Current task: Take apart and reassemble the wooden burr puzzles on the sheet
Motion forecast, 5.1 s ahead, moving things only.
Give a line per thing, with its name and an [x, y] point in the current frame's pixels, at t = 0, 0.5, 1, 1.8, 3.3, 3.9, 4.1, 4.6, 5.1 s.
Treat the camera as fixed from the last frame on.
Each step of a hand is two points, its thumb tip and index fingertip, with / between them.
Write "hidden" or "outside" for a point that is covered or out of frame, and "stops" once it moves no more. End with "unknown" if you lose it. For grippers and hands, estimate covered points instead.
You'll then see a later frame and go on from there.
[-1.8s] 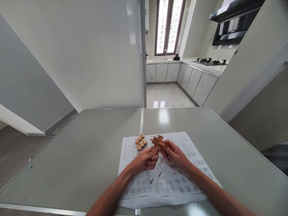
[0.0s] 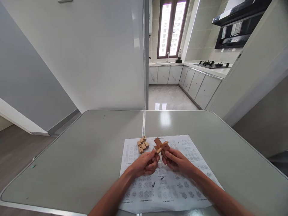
dark wooden cross puzzle: [161, 147] [181, 134] [184, 134] [184, 136] stops
light wooden burr puzzle: [143, 145] [143, 145] [143, 145] [144, 143] [155, 153] [157, 155] [157, 154] [158, 158] [160, 160]
left hand: [155, 148]/[157, 162] [154, 151]/[154, 160] [156, 154]/[154, 162] [151, 148]/[142, 135] [157, 163]/[154, 141] [164, 169]/[158, 148] [164, 167]/[158, 147] [166, 171]/[161, 150] [168, 174]/[165, 152]
right hand: [165, 152]/[164, 158] [180, 139]/[180, 140] [183, 136]/[185, 137] [176, 140]/[175, 141] [161, 159]/[161, 146] [163, 159]/[164, 159] [165, 153]/[158, 155] [161, 157]/[163, 158] [162, 156]/[168, 166]

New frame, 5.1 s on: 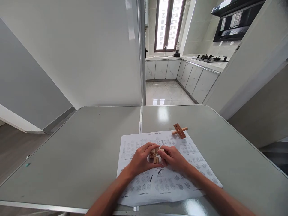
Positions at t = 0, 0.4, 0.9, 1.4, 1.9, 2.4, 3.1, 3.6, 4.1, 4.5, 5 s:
light wooden burr puzzle: [156, 155] [155, 155] [153, 152] [147, 144] [150, 143] [154, 148] [156, 151] [154, 147] [155, 149] [155, 150] [159, 139]
left hand: [164, 168]/[161, 147] [164, 169]/[160, 146] [163, 165]/[158, 144] [152, 145]/[147, 133] [156, 150]/[149, 134] [161, 159]/[154, 140] [164, 164]/[158, 144] [161, 158]/[155, 140] [162, 160]/[155, 141] [161, 164]/[155, 141] [152, 144]/[148, 134]
right hand: [158, 150]/[164, 160] [159, 148]/[164, 161] [161, 146]/[164, 158] [154, 161]/[151, 144] [159, 150]/[156, 148] [159, 149]/[157, 152] [159, 151]/[155, 154] [162, 144]/[155, 148] [161, 146]/[159, 152] [161, 147]/[163, 156] [164, 141]/[164, 148]

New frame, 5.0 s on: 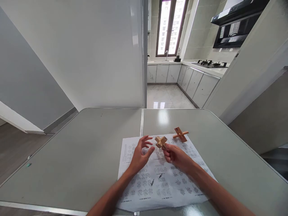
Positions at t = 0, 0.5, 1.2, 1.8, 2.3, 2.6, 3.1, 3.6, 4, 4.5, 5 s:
dark wooden cross puzzle: [181, 134] [181, 134] [181, 134] [181, 134] [180, 133] [179, 133] [178, 132] [157, 147] [156, 150] stops
light wooden burr puzzle: [161, 142] [169, 137] stops
left hand: [153, 147]/[150, 137] [151, 143]/[149, 140] [150, 144]/[149, 141] [150, 143]/[150, 144] [150, 143]/[151, 146] [150, 143]/[151, 146] [150, 143]/[151, 146] [158, 157]/[153, 140] [160, 164]/[153, 140] stops
right hand: [165, 144]/[166, 151] [171, 138]/[171, 140] [168, 141]/[167, 143] [167, 143]/[167, 145] [180, 133]/[178, 139] [179, 134]/[180, 137] [174, 138]/[171, 146] [160, 155]/[163, 164] [159, 157]/[165, 164] [159, 155]/[160, 161] [163, 148]/[166, 156]

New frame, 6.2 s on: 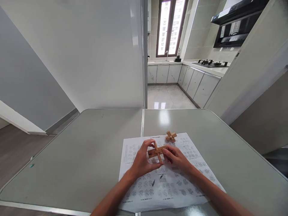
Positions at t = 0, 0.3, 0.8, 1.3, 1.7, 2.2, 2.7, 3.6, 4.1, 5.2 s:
dark wooden cross puzzle: [157, 152] [157, 153] [157, 153] [157, 153] [156, 152] [154, 149] [153, 148] [154, 145] [149, 140] [155, 147]
left hand: [162, 165]/[156, 143] [162, 166]/[155, 143] [163, 165]/[156, 143] [163, 166]/[156, 144] [164, 167]/[155, 144] [161, 160]/[151, 141] [159, 155]/[152, 140] [150, 143]/[152, 152] [146, 141]/[149, 147] [153, 147]/[157, 149]
right hand: [164, 149]/[166, 157] [163, 150]/[165, 157] [163, 148]/[165, 157] [162, 149]/[163, 158] [163, 149]/[165, 161] [160, 153]/[159, 151] [159, 157]/[158, 162] [170, 144]/[169, 150] [161, 152]/[160, 154] [159, 154]/[159, 161]

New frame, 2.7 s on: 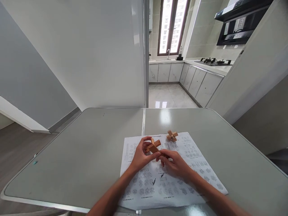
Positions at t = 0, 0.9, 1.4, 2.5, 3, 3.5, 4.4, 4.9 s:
dark wooden cross puzzle: [154, 146] [154, 144] [150, 139] [156, 145] [154, 143] [156, 144] [155, 149] [154, 149]
left hand: [160, 154]/[152, 139] [151, 142]/[153, 151] [147, 140]/[150, 146] [153, 146]/[157, 148] [149, 143]/[154, 140] [150, 145]/[154, 139] [153, 147]/[154, 143] [151, 145]/[156, 139]
right hand: [160, 156]/[159, 161] [170, 143]/[170, 149] [161, 151]/[161, 153] [159, 153]/[160, 160] [158, 153]/[160, 158] [159, 154]/[159, 159] [157, 158]/[161, 166] [157, 158]/[161, 165]

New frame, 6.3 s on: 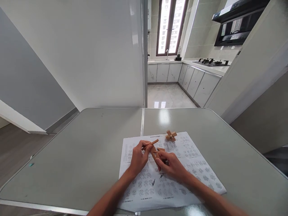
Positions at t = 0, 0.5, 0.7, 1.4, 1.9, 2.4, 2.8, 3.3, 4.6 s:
dark wooden cross puzzle: [154, 149] [154, 149] [153, 149] [158, 147] [158, 151] [156, 150] [156, 152] [155, 154] [141, 141]
left hand: [151, 145]/[150, 147] [151, 144]/[151, 144] [152, 145]/[156, 143] [154, 149]/[149, 154] [157, 157]/[153, 160] [157, 156]/[152, 154] [158, 158]/[154, 156] [157, 160]/[149, 145] [143, 142]/[141, 135]
right hand: [156, 158]/[161, 165] [156, 158]/[163, 164] [156, 159]/[163, 165] [165, 145]/[166, 151] [164, 145]/[164, 148] [164, 147]/[160, 146] [163, 148]/[159, 145] [162, 148]/[158, 147] [163, 147]/[161, 145]

